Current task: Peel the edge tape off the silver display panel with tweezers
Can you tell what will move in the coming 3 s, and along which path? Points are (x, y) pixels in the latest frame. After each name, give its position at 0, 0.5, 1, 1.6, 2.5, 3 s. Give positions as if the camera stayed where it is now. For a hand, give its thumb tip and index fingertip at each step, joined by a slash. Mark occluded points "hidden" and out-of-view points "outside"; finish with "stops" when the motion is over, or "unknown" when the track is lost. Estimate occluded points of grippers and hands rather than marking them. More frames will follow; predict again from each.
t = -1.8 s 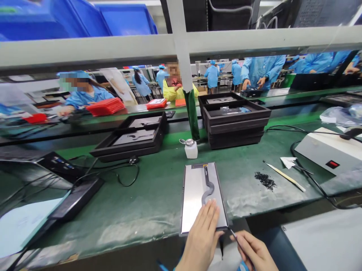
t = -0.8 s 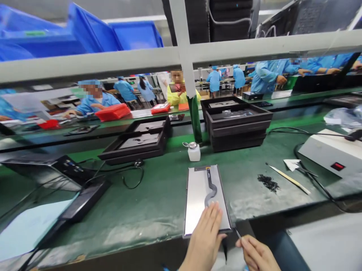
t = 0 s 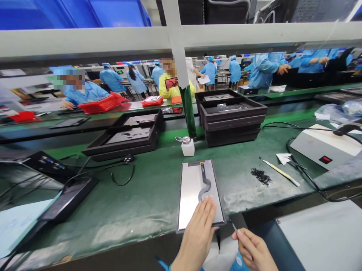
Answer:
metal tweezers: (237, 233) (239, 233) (241, 232) (245, 229) (262, 224) (267, 220)
right hand: (240, 230)/(233, 242) (242, 230)/(235, 242) (244, 231)/(238, 244) (249, 229)/(243, 242) (265, 222)/(255, 232) (271, 219)/(261, 227)

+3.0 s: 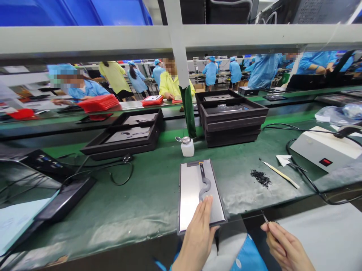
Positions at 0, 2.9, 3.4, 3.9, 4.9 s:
metal tweezers: (267, 223) hidden hidden (219, 232) (226, 235)

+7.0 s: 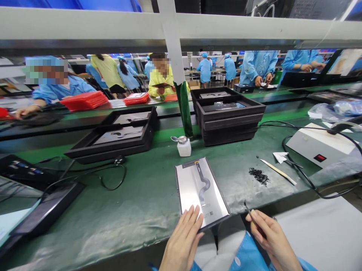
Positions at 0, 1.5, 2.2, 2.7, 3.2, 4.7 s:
metal tweezers: (252, 217) (266, 206) (271, 199) (275, 198) (237, 210) (215, 235)
black edge tape strip: (245, 203) (259, 192) (265, 185) (269, 183) (229, 201) (211, 225)
left hand: (196, 231)/(204, 215) (196, 231)/(204, 215) (195, 231)/(204, 215) (196, 231)/(204, 216) (210, 221)/(214, 220) (199, 215)/(202, 213)
right hand: (252, 208)/(247, 221) (263, 197)/(261, 208) (270, 192)/(266, 203) (274, 189)/(270, 199) (238, 203)/(236, 218) (218, 233)/(215, 245)

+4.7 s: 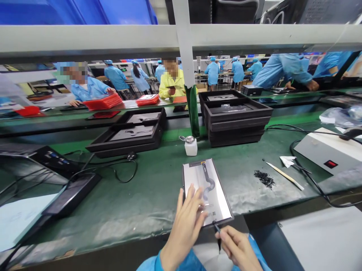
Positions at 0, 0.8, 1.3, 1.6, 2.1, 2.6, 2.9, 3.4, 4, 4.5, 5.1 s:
metal tweezers: (218, 232) (223, 232) (231, 230) (236, 226) (244, 222) (250, 216) (255, 212) (262, 208) (231, 214) (211, 236) (212, 235)
black edge tape strip: (214, 223) (217, 221) (225, 219) (230, 215) (237, 210) (244, 203) (248, 200) (256, 196) (224, 208) hidden hidden
left hand: (203, 212)/(206, 210) (195, 232)/(200, 219) (194, 231)/(199, 218) (194, 231)/(200, 218) (194, 232)/(200, 219) (194, 232)/(199, 219) (194, 232)/(200, 219) (194, 232)/(200, 218) (205, 226)/(208, 224) (201, 221)/(203, 228) (204, 222)/(208, 230)
right hand: (221, 230)/(218, 242) (225, 227)/(220, 243) (233, 224)/(227, 240) (237, 221)/(232, 237) (244, 215)/(238, 229) (251, 209)/(246, 223) (255, 207)/(250, 221) (262, 203)/(258, 217) (233, 214)/(235, 222) (213, 234)/(213, 246) (212, 234)/(213, 251)

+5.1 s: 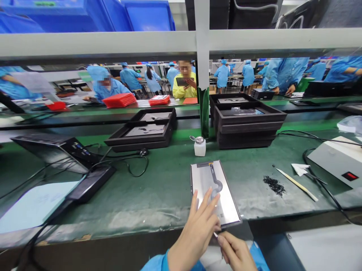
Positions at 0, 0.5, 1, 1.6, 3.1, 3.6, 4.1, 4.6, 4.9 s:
metal tweezers: (218, 237) (216, 236) (221, 234) (226, 234) (237, 227) (242, 224) (248, 222) (255, 219) (257, 217)
black edge tape strip: hidden (211, 227) (217, 226) (221, 224) (232, 218) (237, 214) (242, 211) (248, 207) (251, 205)
left hand: (211, 223)/(214, 231) (199, 237)/(202, 219) (197, 234)/(202, 221) stops
right hand: (219, 236)/(218, 253) (220, 234)/(215, 249) (224, 231)/(220, 249) (230, 230)/(224, 247) (241, 223)/(233, 239) (243, 221)/(238, 236) (249, 216)/(246, 232) (256, 212)/(249, 225) (258, 212)/(254, 225)

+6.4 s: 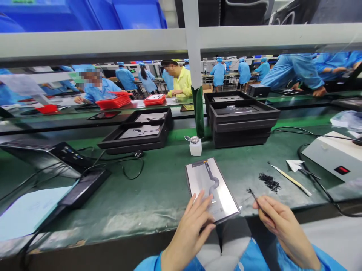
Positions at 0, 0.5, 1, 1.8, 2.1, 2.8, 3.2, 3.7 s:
silver display panel: (211, 190) (211, 191) (211, 192) (213, 193) (213, 193) (213, 193) (214, 185) (215, 181)
metal tweezers: (257, 202) (211, 238) (211, 240) (214, 237) (216, 238) (235, 221) (245, 204) (277, 179)
left hand: (209, 223)/(211, 221) (202, 218)/(204, 226) (200, 229)/(203, 237) (197, 226)/(205, 219) (197, 227)/(205, 219) (198, 227)/(205, 219) (228, 213)/(235, 202) (267, 177)/(260, 186)
right hand: (260, 194)/(255, 207) (211, 232)/(216, 247) (212, 234)/(210, 245) (217, 233)/(214, 249) (219, 233)/(216, 249) (237, 217)/(233, 230) (247, 204)/(243, 212) (282, 182)/(281, 182)

